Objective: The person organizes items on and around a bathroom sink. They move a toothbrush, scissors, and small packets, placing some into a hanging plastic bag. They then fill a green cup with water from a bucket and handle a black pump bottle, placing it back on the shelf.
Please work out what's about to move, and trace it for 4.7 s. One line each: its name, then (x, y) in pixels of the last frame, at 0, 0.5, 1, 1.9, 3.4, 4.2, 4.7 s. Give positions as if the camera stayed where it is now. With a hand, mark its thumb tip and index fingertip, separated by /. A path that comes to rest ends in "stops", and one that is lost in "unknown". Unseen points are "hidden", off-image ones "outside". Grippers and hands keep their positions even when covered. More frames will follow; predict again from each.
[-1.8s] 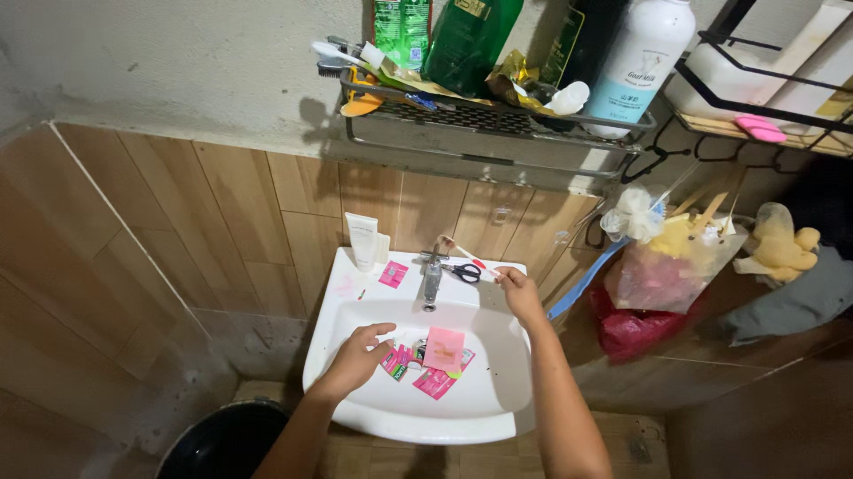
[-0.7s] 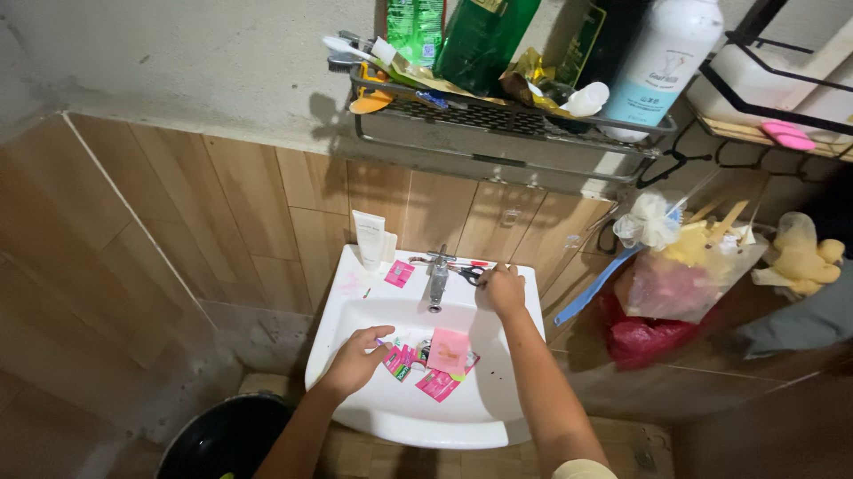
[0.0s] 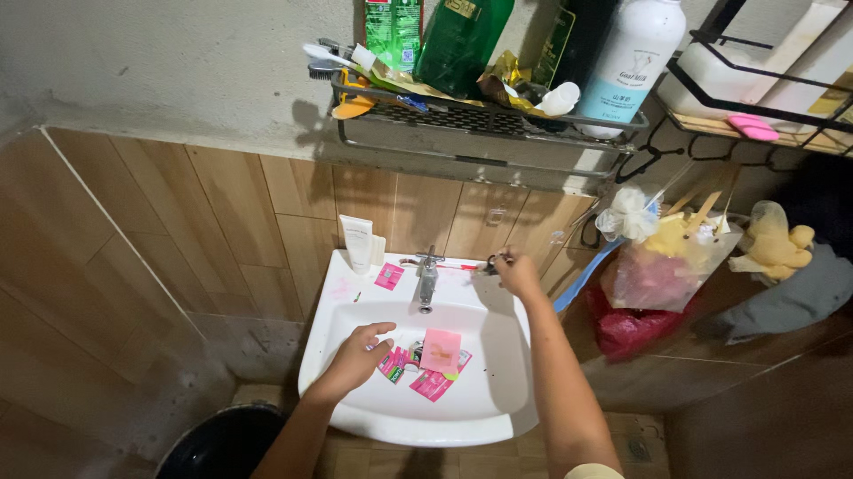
black-handled scissors: (490, 266) (525, 268) (610, 213) (634, 174) (624, 175) stops
pale pink square packet: (441, 350) (441, 350) (441, 350) (441, 350) (437, 350) (420, 332) (379, 335)
left hand: (391, 343)/(393, 328) (402, 340)/(404, 325) (412, 335)/(413, 320) (411, 334)/(412, 318) (381, 360)/(385, 352) (404, 340)/(401, 343) (370, 343)/(370, 343)
right hand: (496, 257)/(497, 257) (547, 251)/(542, 251) (629, 209)/(637, 206) (643, 174)/(653, 173) (441, 357)/(447, 361) (438, 329)/(438, 332) (428, 366)/(435, 355)

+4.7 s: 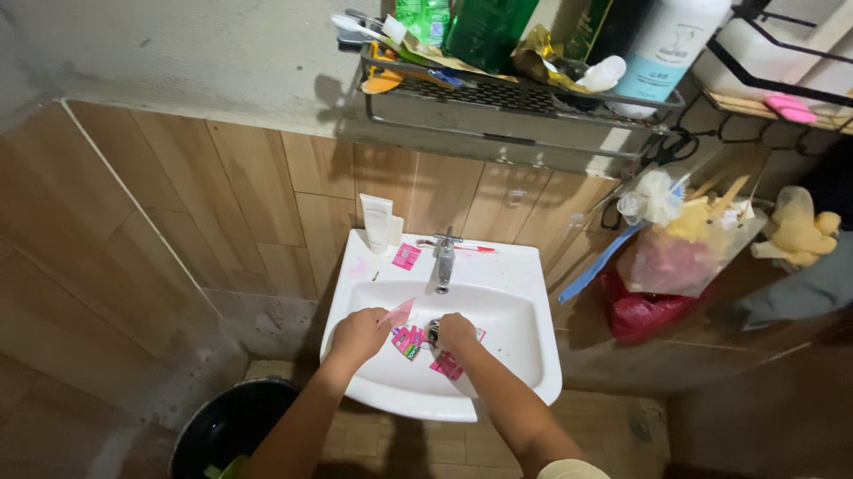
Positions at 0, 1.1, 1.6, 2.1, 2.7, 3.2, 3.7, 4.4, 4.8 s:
pale pink square packet: (397, 314) (339, 300) (342, 300) (336, 305) (381, 304) (397, 306) (386, 308) (350, 305) (352, 306)
left hand: (387, 321)/(386, 321) (336, 310)/(337, 304) (340, 311)/(340, 304) (336, 311)/(335, 308) (387, 314)/(380, 309) (402, 316)/(393, 314) (384, 310)/(376, 305) (351, 307)/(346, 298) (353, 308)/(347, 301)
right hand: (439, 346)/(447, 335) (394, 255)/(394, 259) (382, 284)/(374, 278) (372, 276)/(373, 277) (395, 303)/(396, 302) (414, 310)/(409, 305) (417, 317)/(415, 315) (397, 356)/(409, 344) (412, 343)/(419, 340)

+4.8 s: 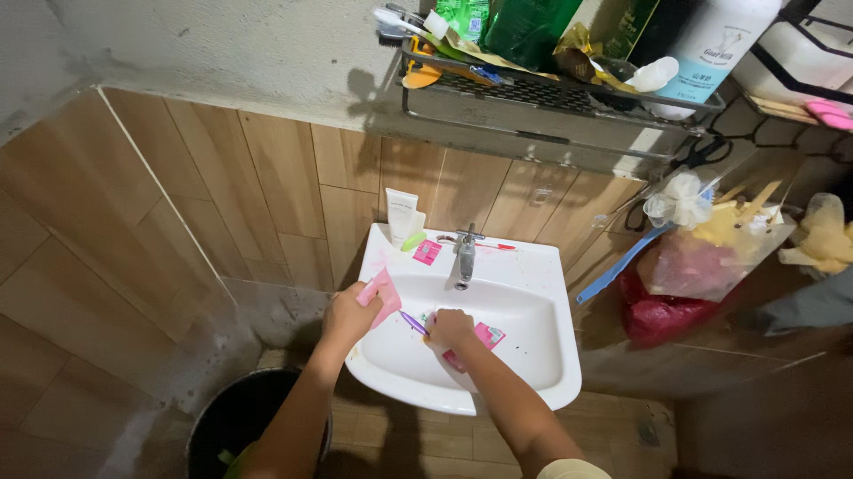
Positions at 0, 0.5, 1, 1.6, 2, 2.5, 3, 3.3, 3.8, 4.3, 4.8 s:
pale pink square packet: (381, 297) (401, 300) (423, 315) (427, 313) (420, 312) (417, 310) (412, 309) (416, 307) (471, 320) (527, 320) (627, 323)
bright pink sachet: (429, 323) (441, 315) (446, 304) (450, 304) (443, 304) (440, 304) (434, 302) (437, 304) (492, 318) (547, 328) (646, 346)
bright pink sachet: (482, 338) (482, 338) (482, 338) (482, 338) (482, 338) (485, 354) (478, 353) (497, 346) (594, 367) (714, 373) (795, 370)
left hand: (377, 299)/(371, 291) (396, 303)/(393, 296) (428, 310)/(420, 305) (436, 308)/(433, 301) (427, 309)/(423, 304) (425, 307)/(413, 295) (419, 306)/(410, 302) (424, 307)/(416, 301) (484, 319)/(479, 310) (544, 310)/(547, 313) (621, 298)/(614, 307)
right hand: (431, 335)/(438, 332) (449, 316)/(451, 317) (452, 307)/(450, 302) (461, 304)/(466, 295) (491, 340)/(502, 327) (484, 342)/(497, 328) (486, 333)/(494, 325) (493, 332)/(499, 325) (507, 315)/(510, 309) (553, 314)/(558, 308) (658, 334)/(661, 335)

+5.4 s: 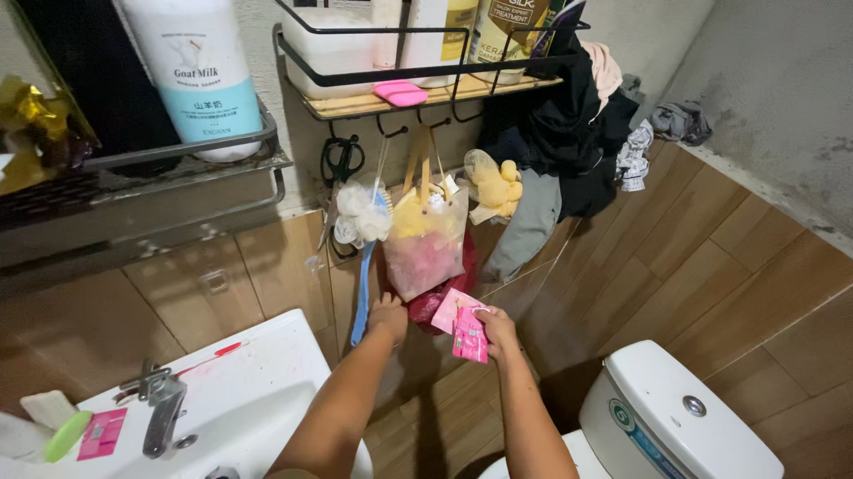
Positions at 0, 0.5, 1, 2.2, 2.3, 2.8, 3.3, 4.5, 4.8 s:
bright pink sachet: (468, 323) (452, 305) hidden hidden hidden hidden hidden hidden hidden
bright pink sachet: (471, 339) (454, 313) (444, 316) hidden hidden hidden hidden hidden hidden
purple toothbrush: outside outside outside outside outside outside outside (70, 456) outside
red plastic bag: (428, 305) (428, 316) (434, 318) (440, 315) (443, 310) (453, 292) stops
left hand: (399, 325)/(402, 312) (418, 373)/(425, 344) (432, 378)/(444, 355) (429, 386)/(440, 369) (428, 386)/(441, 368) (346, 418)/(362, 391) outside outside outside
right hand: (475, 308)/(478, 307) (464, 288)/(472, 288) (465, 281)/(469, 277) (448, 297)/(460, 301) (440, 297)/(457, 298) (368, 328)/(384, 316) outside/(213, 470) (48, 473)/(65, 464) outside

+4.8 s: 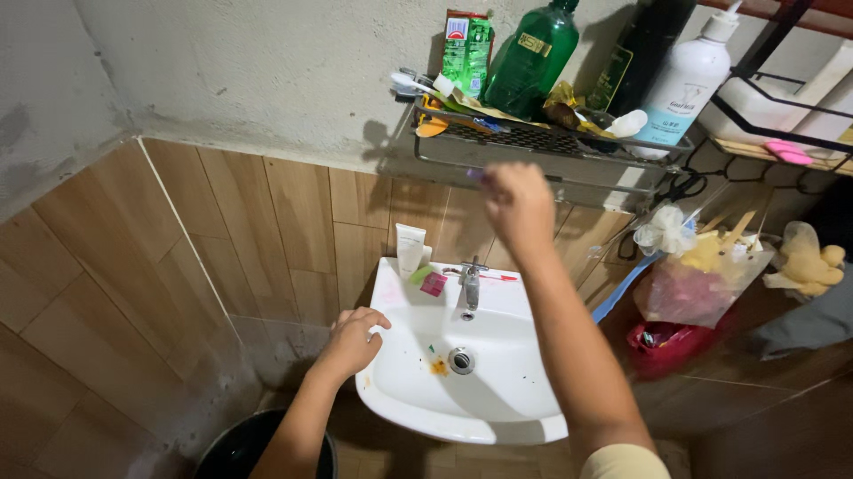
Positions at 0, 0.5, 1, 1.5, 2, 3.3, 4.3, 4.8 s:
purple toothbrush: (476, 174) (481, 140) (474, 137) (476, 135) (484, 139) stops
left hand: (376, 337)/(387, 328) (375, 340)/(384, 332) (380, 339)/(390, 331) (383, 337)/(393, 329) (395, 336)/(404, 330) (405, 343)/(410, 339) (387, 346)/(394, 341) (384, 349)/(392, 343)
right hand: (488, 187)/(490, 179) (500, 145)/(500, 149) (489, 143)/(490, 141) (486, 165)/(490, 135) (490, 203)/(495, 178) (467, 360)/(472, 361) (438, 349)/(436, 348) (434, 348)/(438, 349)

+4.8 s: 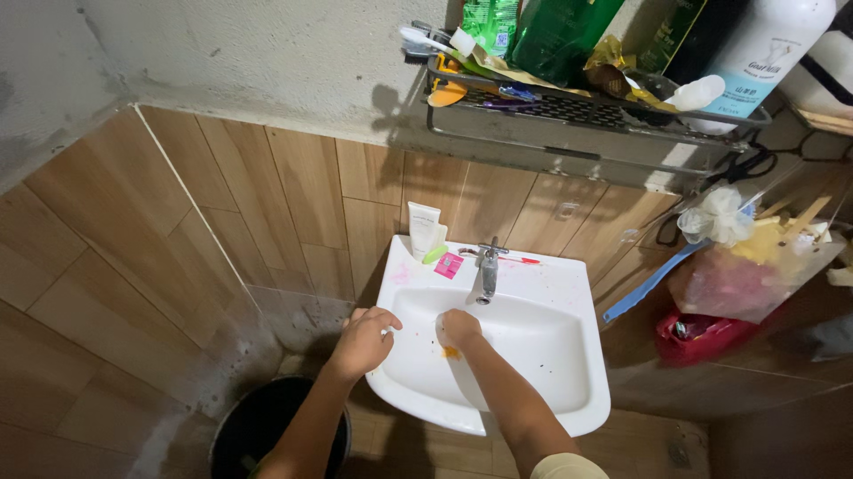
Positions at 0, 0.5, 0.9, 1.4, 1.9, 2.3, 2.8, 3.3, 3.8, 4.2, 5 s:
left hand: (388, 336)/(397, 330) (422, 332)/(431, 326) (501, 347)/(511, 343) (527, 355)/(535, 351) (523, 351)/(534, 345) (525, 354)/(535, 348) (513, 348)/(520, 341) (440, 346)/(445, 335) (296, 365)/(294, 342) (205, 444)/(185, 418) outside/(214, 458)
right hand: (445, 329)/(448, 330) (484, 352)/(488, 352) (661, 332)/(654, 333) (713, 316)/(714, 332) (705, 315)/(706, 328) (714, 315)/(716, 320) (708, 318)/(717, 339) (594, 309)/(608, 307) (371, 322)/(374, 309) (271, 402)/(274, 395) (256, 457)/(254, 445)

